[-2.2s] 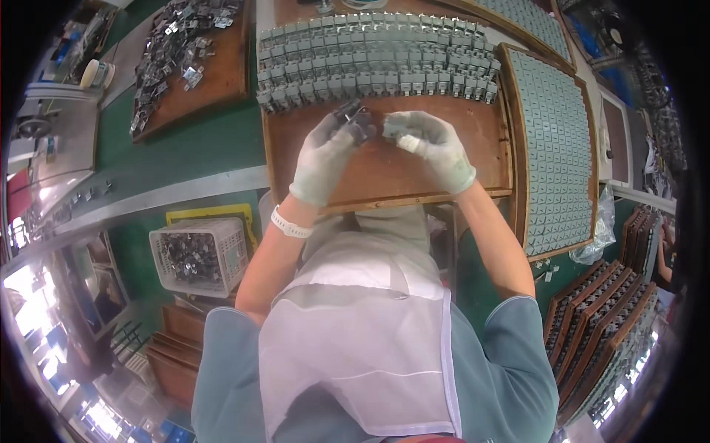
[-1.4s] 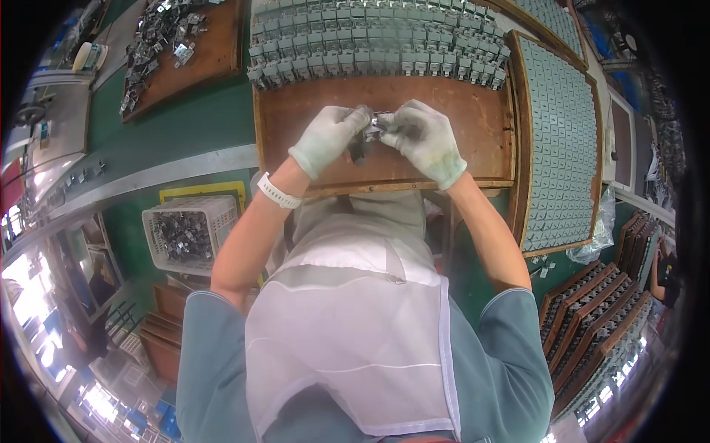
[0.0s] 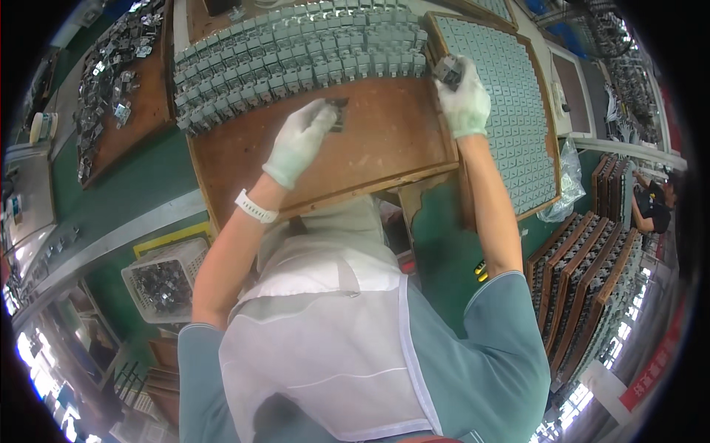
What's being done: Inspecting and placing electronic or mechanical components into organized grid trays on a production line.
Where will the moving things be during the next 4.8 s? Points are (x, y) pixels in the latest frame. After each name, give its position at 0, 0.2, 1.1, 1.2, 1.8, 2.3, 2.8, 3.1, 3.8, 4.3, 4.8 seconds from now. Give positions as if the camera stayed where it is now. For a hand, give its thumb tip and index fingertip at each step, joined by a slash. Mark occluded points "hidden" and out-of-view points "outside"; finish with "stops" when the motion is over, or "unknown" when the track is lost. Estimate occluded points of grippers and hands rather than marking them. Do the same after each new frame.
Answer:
red-handled brush: hidden hidden hidden hidden outside outside (213, 124) (242, 105) (354, 73) (437, 71) (500, 87)
small grey block component: (449, 71) (432, 72) (432, 64) (432, 64) hidden hidden hidden hidden hidden hidden hidden
left hand: (339, 107)/(348, 108) (332, 132)/(343, 123) (339, 125)/(340, 113) (347, 127)/(348, 114) (391, 115)/(392, 105) (234, 164)/(238, 148) (187, 147)/(188, 126) (189, 142)/(188, 123) (187, 145)/(177, 130) (312, 131)/(322, 122) (327, 99)/(327, 87)
right hand: (420, 83)/(436, 61) (430, 83)/(437, 58) (437, 76)/(446, 43) (439, 67)/(449, 34) outside outside (234, 104)/(237, 94) (263, 82)/(270, 71) (389, 52)/(395, 52) (474, 57)/(469, 59) (522, 80)/(518, 80)

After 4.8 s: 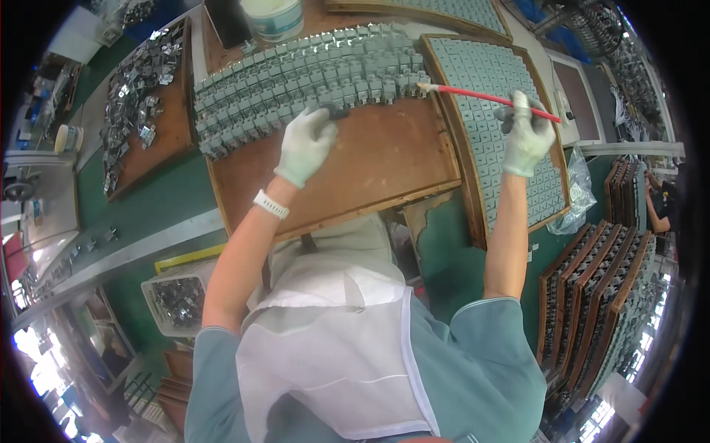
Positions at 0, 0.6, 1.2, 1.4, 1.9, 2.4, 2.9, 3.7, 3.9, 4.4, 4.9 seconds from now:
red-handled brush: (490, 99) (392, 32) outside stops
left hand: (332, 124)/(332, 112) (369, 152)/(371, 148) (384, 114)/(382, 73) (390, 108)/(387, 79) (388, 104)/(384, 68) (383, 104)/(381, 73) (383, 104)/(385, 79) (368, 102)/(369, 80) (367, 102)/(368, 79) (370, 101)/(370, 78) (389, 95)/(388, 73)
right hand: (513, 89)/(511, 90) outside (422, 103)/(422, 63) (424, 102)/(421, 69) (419, 102)/(413, 73) (422, 96)/(412, 69) (427, 89)/(416, 62) (394, 93)/(388, 76) (394, 95)/(388, 77) (390, 93)/(381, 66) (426, 96)/(417, 64)

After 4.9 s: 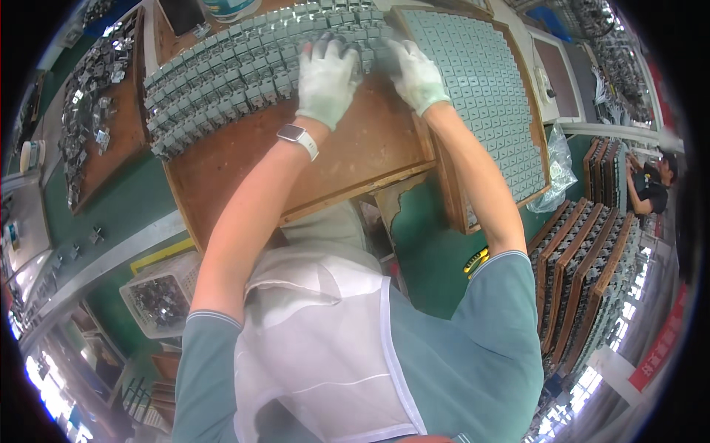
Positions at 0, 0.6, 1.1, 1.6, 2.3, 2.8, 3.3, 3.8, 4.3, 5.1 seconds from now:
small grey block component: hidden hidden hidden hidden hidden (284, 141) (237, 164) (261, 183) (259, 187) (168, 173)
shiny metal bracket: hidden hidden hidden hidden (136, 157) (209, 173) (236, 176) (258, 188) (260, 187) hidden
left hand: (356, 73)/(354, 48) (200, 118)/(194, 103) (118, 133)/(114, 121) (112, 167)/(104, 155) (114, 169)/(129, 150) (189, 175)/(217, 161) (211, 174)/(245, 174) (243, 176)/(258, 189) (244, 179)/(262, 184) (119, 115)/(109, 117)
right hand: (397, 71)/(387, 38) outside (322, 63)/(333, 21) (519, 108)/(522, 110) (552, 112)/(548, 116) (294, 147)/(292, 129) (251, 175)/(241, 155) (274, 192)/(273, 179) (263, 205)/(263, 173) (210, 182)/(185, 145)

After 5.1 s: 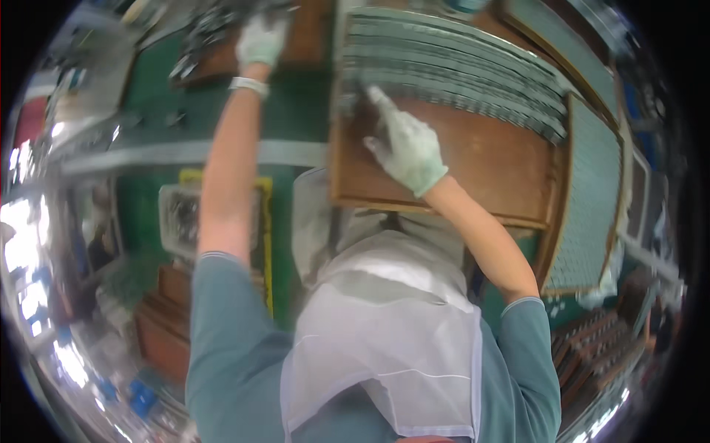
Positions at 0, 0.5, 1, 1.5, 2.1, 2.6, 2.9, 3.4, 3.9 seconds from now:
small grey block component: hidden hidden hidden hidden (442, 137) (434, 147) (430, 158) (432, 165) (384, 118)
shiny metal bracket: hidden hidden (290, 58) (270, 81) (406, 134) (416, 153) (416, 161) (423, 167) (377, 122)
left hand: (281, 24)/(266, 20) (260, 38)/(258, 17) (271, 56)/(272, 55) (281, 88)/(268, 72) (397, 133)/(407, 119) (412, 140)/(420, 155) (415, 142)/(417, 162) (420, 150)/(425, 166) (341, 129)/(343, 123)
right hand: (377, 139)/(378, 93) (606, 210)/(612, 207) (590, 156)/(593, 149) (560, 72)/(559, 58) (446, 150)/(440, 123) (432, 162)/(432, 145) (429, 171)/(430, 157) (423, 181)/(427, 149) (377, 135)/(384, 98)

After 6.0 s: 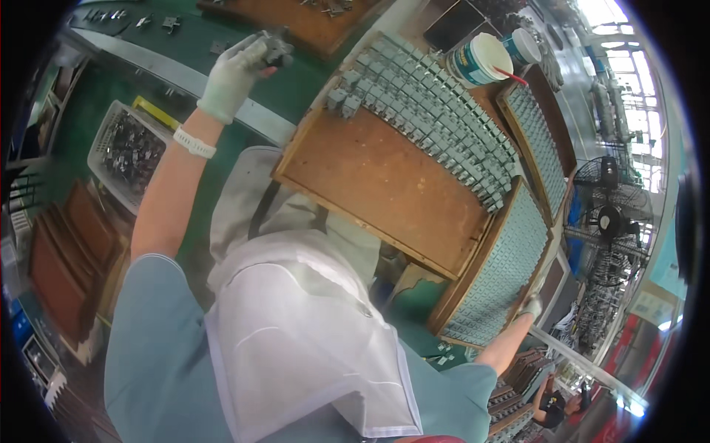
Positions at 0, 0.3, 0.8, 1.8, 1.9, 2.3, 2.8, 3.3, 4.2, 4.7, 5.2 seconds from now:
small grey block component: hidden (528, 245) (389, 168) (381, 175) (381, 171) (353, 134) (359, 112) (369, 113) stops
shiny metal bracket: (275, 49) (363, 127) (364, 168) (370, 172) (371, 169) (346, 145) hidden hidden hidden hidden hidden
left hand: (266, 46)/(273, 38) (356, 117)/(367, 117) (362, 153)/(368, 169) (371, 160)/(371, 171) (370, 157)/(370, 169) (339, 127)/(348, 138) (328, 114)/(328, 91) (319, 10)/outside (327, 26)/(335, 13) (337, 14)/(333, 10) (393, 120)/(387, 113)
right hand: (530, 285)/(531, 282) (529, 241)/(531, 233) (378, 181)/(384, 161) (363, 188)/(382, 165) (363, 186)/(382, 162) (345, 152)/(363, 119) (360, 128)/(366, 97) (433, 195)/(456, 163) (527, 291)/(529, 292) (475, 111)/(480, 106) (417, 129)/(417, 128)

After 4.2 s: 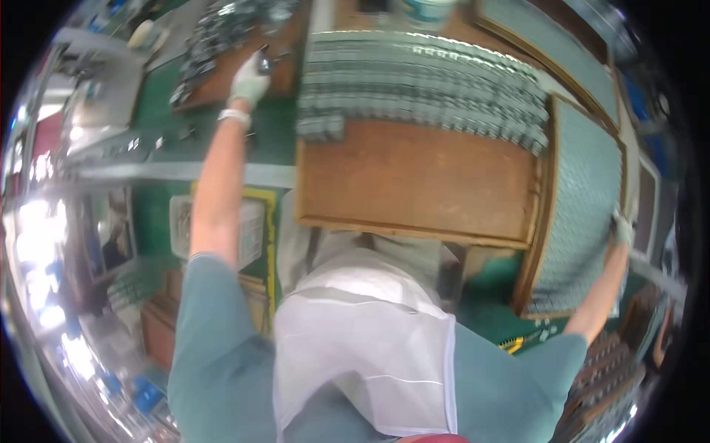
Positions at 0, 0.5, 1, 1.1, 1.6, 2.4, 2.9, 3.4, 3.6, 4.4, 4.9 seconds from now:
small grey block component: hidden hidden hidden hidden (381, 133) (376, 183) (359, 197) (356, 166) (353, 149) (346, 129) (346, 129)
shiny metal bracket: hidden hidden (340, 126) (327, 127) (355, 149) (362, 176) (351, 196) (354, 170) (354, 157) hidden hidden
left hand: (267, 65)/(264, 49) (258, 55)/(254, 54) (349, 126)/(345, 119) (329, 127)/(328, 116) (342, 139)/(364, 150) (362, 167)/(363, 178) (346, 177)/(352, 195) (336, 161)/(353, 165) (314, 163)/(318, 160) (275, 149)/(265, 136) (266, 135)/(247, 116)
right hand: (613, 208)/(616, 207) (450, 45)/(454, 35) (388, 112)/(392, 107) (380, 108)/(369, 98) (383, 132)/(378, 114) (372, 180)/(381, 176) (360, 208)/(359, 177) (350, 200)/(361, 151) (351, 163)/(354, 126) (429, 161)/(440, 131) (601, 245)/(610, 240)

